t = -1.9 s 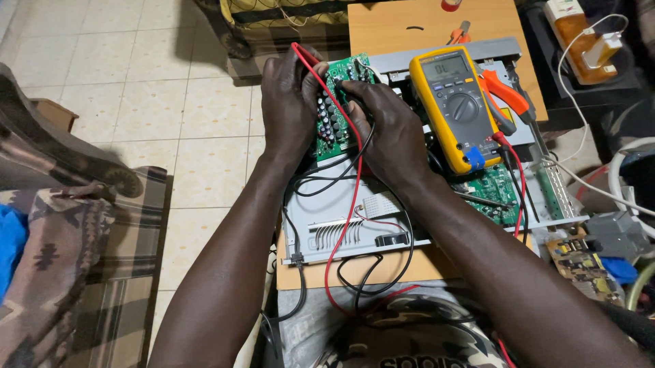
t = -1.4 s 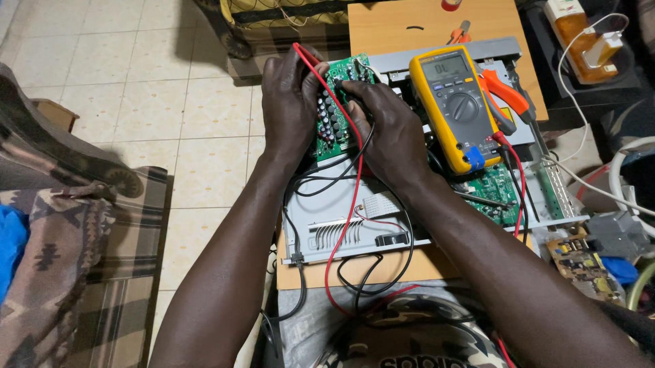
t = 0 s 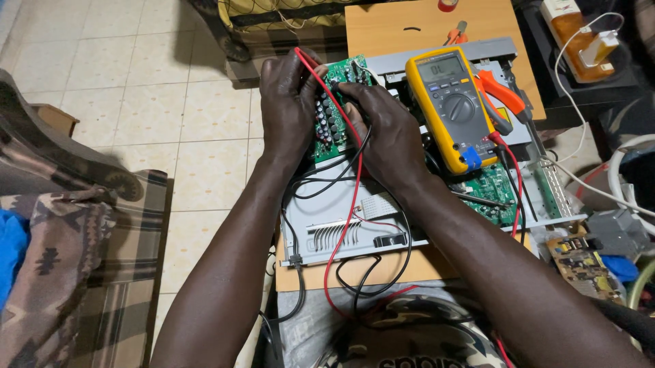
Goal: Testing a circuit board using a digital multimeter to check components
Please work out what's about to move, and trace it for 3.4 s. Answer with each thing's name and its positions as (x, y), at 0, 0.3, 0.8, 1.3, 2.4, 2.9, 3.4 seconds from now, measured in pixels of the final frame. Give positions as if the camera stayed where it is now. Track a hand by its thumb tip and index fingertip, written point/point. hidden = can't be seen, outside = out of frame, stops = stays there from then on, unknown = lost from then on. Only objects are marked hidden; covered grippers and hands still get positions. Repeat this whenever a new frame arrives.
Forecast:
black multimeter probe: (348, 98) (349, 97) (374, 98) (375, 86) (376, 83) (371, 86) (370, 88)
right hand: (349, 106)/(341, 85) (349, 105)/(341, 85) (362, 95)/(366, 92) (361, 87)/(359, 77) (362, 84)/(355, 72) (357, 90)/(350, 74) (353, 90)/(348, 74)

